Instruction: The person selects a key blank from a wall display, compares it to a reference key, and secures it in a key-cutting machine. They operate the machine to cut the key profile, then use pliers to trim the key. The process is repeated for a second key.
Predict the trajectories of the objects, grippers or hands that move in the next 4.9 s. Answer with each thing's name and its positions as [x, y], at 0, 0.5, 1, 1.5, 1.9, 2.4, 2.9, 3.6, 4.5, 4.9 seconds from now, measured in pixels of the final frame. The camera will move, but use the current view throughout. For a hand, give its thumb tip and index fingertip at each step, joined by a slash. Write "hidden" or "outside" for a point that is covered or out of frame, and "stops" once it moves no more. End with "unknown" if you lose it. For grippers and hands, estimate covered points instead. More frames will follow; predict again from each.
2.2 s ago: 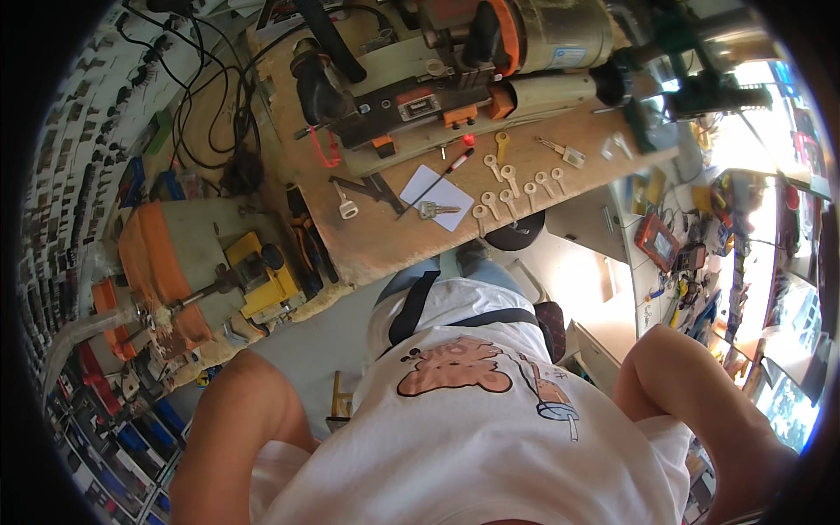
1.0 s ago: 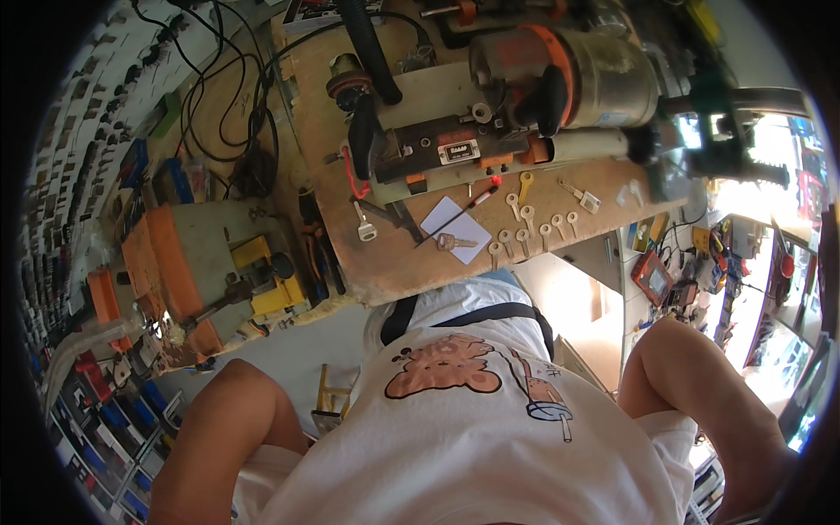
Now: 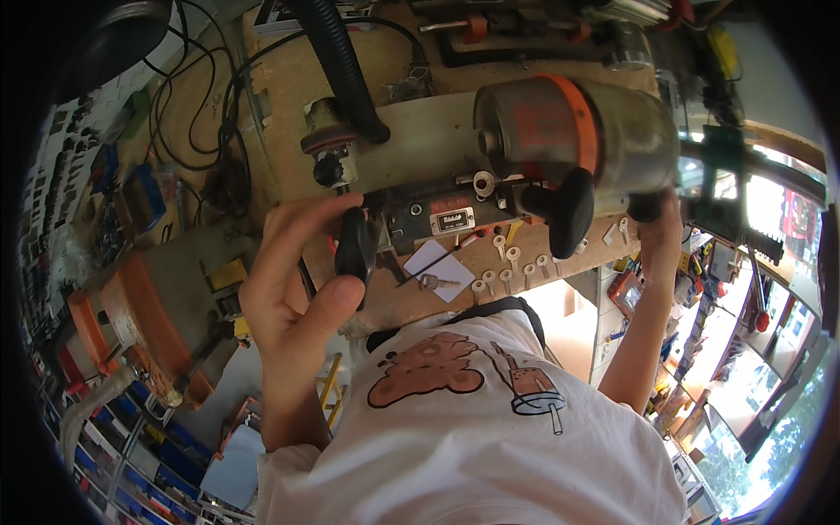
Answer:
key-cutting machine carriage with two black clamp knobs: [446, 215] [446, 215] [438, 218] [426, 215] [426, 216] [427, 215] [427, 216] [426, 217] [426, 218] hidden
left hand: [362, 287]/[344, 202] [363, 299]/[294, 184] [402, 307]/[229, 178] [404, 306]/[243, 170] [404, 303]/[240, 167] [402, 306]/[246, 168] stops
right hand: [668, 201]/[657, 173] [664, 195]/[646, 178] [673, 192]/[659, 182] [677, 190]/[665, 178] [675, 185]/[665, 177] [666, 172]/[658, 163] [663, 165]/[654, 154] [677, 198]/[659, 182] [673, 183]/[653, 185] [683, 189]/[665, 179]

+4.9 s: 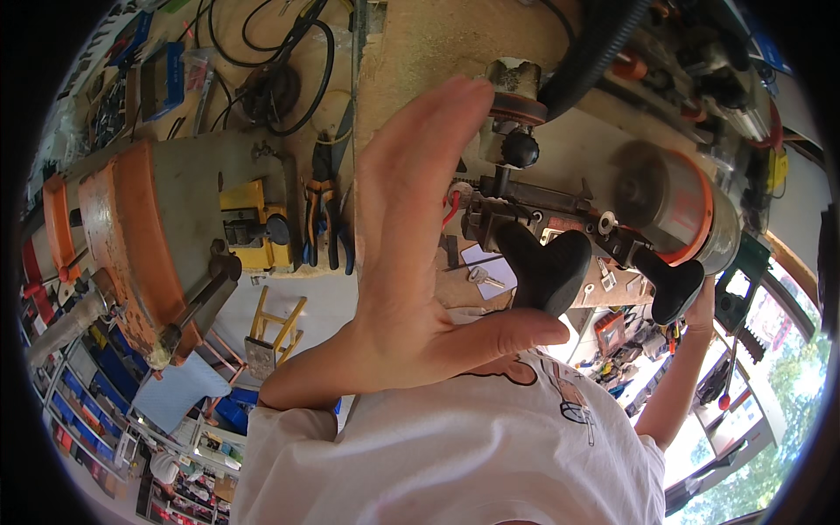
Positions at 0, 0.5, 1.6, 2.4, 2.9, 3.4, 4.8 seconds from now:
key-cutting machine carriage with two black clamp knobs: hidden hidden hidden hidden [536, 221] [535, 219] [568, 240]
right hand: [703, 270]/[690, 254] [698, 270]/[683, 257] [701, 271]/[688, 255] [701, 268]/[687, 254] [701, 279]/[685, 257] [702, 262]/[688, 247] [695, 287]/[689, 259]

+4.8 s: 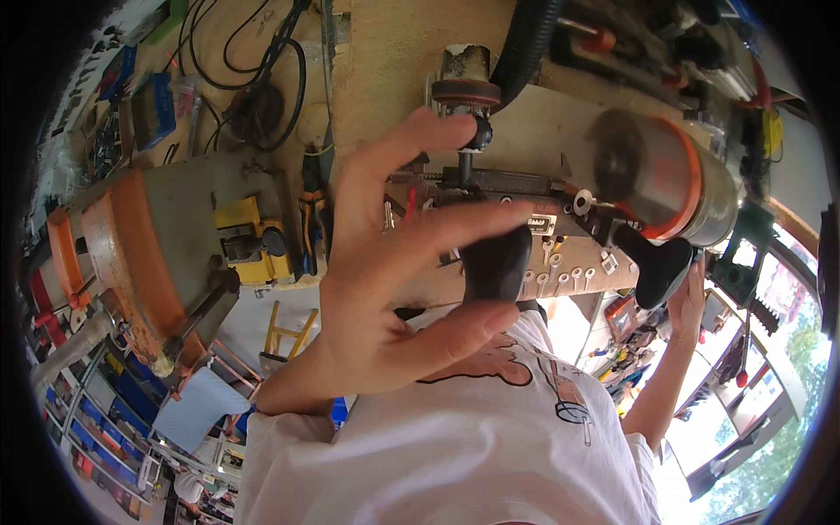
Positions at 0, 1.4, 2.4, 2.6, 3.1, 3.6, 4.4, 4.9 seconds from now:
key-cutting machine carriage with two black clamp knobs: [532, 215] [530, 224] [570, 209] [568, 208] [564, 209] [557, 209] [534, 193] [511, 183]
left hand: [495, 317]/[501, 216] [521, 306]/[542, 208] [476, 348]/[378, 117] [477, 353]/[356, 121] [487, 336]/[315, 123] [477, 338]/[295, 123] [486, 359]/[405, 137] [506, 353]/[441, 132]
right hand: [700, 262]/[692, 234] [700, 242]/[693, 229] [698, 259]/[691, 229] [699, 248]/[686, 231] [697, 269]/[685, 231] [698, 248]/[686, 232] [701, 253]/[691, 243] [709, 259]/[700, 245]

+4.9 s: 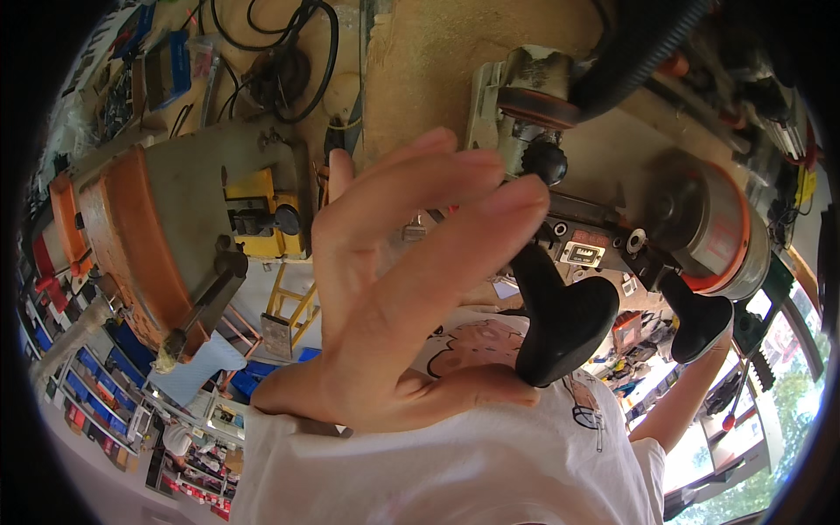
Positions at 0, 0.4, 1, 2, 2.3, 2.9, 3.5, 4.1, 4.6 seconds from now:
key-cutting machine carriage with two black clamp knobs: [579, 245] [574, 244] [570, 242] [555, 242] [585, 243] [595, 244] stops
left hand: [528, 402]/[522, 187] [508, 398]/[495, 166] [511, 395]/[491, 163] [504, 394]/[476, 153] [487, 392]/[409, 162] [477, 393]/[321, 145] [470, 395]/[315, 147] unknown
right hand: [724, 296]/[718, 279] [725, 301]/[720, 282] [719, 307]/[717, 284] [720, 307]/[721, 278] [712, 312]/[717, 277] [719, 285]/[705, 267] [716, 270]/[703, 268] [717, 269]/[706, 258] [710, 277]/[700, 270]

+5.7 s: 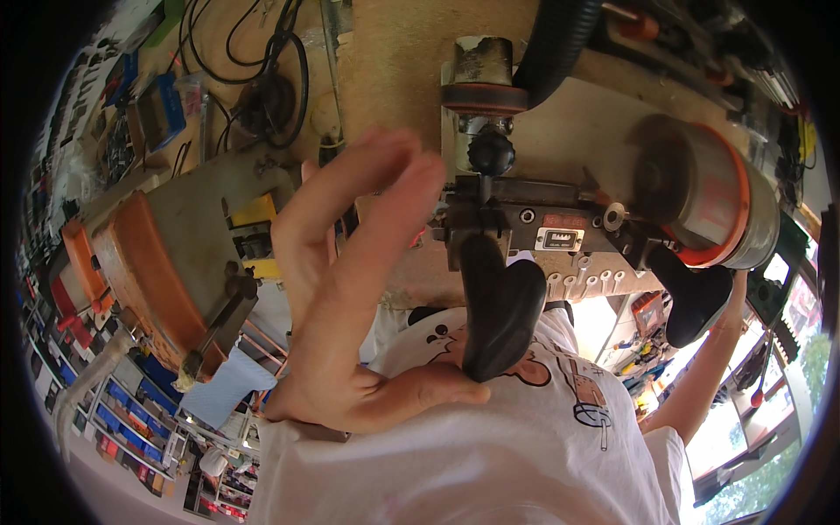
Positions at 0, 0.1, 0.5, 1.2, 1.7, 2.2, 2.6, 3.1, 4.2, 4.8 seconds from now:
key-cutting machine carriage with two black clamp knobs: [554, 230] [555, 228] [552, 225] [558, 235] [576, 237] [594, 244] [603, 244] [603, 234] [570, 229] [570, 229]
left hand: [473, 390]/[395, 158] [470, 395]/[395, 160] [482, 399]/[385, 156] [440, 396]/[471, 285] [437, 398]/[417, 263] [454, 397]/[444, 255] [471, 391]/[455, 232] [486, 392]/[434, 196] [398, 303]/[430, 237] [407, 322]/[420, 238]
right hand: [740, 252]/[726, 235] [742, 249]/[729, 232] [745, 219]/[733, 204] [734, 258]/[728, 242] [736, 259]/[727, 233] [731, 276]/[733, 246] [725, 268]/[725, 237] [733, 256]/[714, 234] [732, 256]/[720, 233] [728, 246]/[716, 234]

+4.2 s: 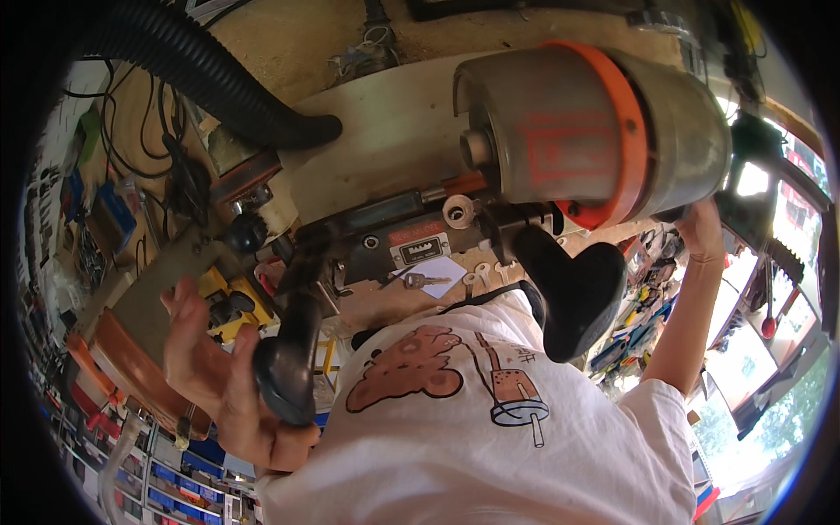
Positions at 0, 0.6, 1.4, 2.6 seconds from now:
key-cutting machine carriage with two black clamp knobs: [412, 243] [406, 245] [398, 248] [408, 280]
left hand: [263, 361]/[243, 316] [269, 376]/[237, 318] [309, 423]/[232, 309] [372, 418]/[332, 368]
right hand: [693, 181]/[673, 158] [686, 170]/[669, 161] [696, 177]/[672, 161] [430, 255]/[446, 243]

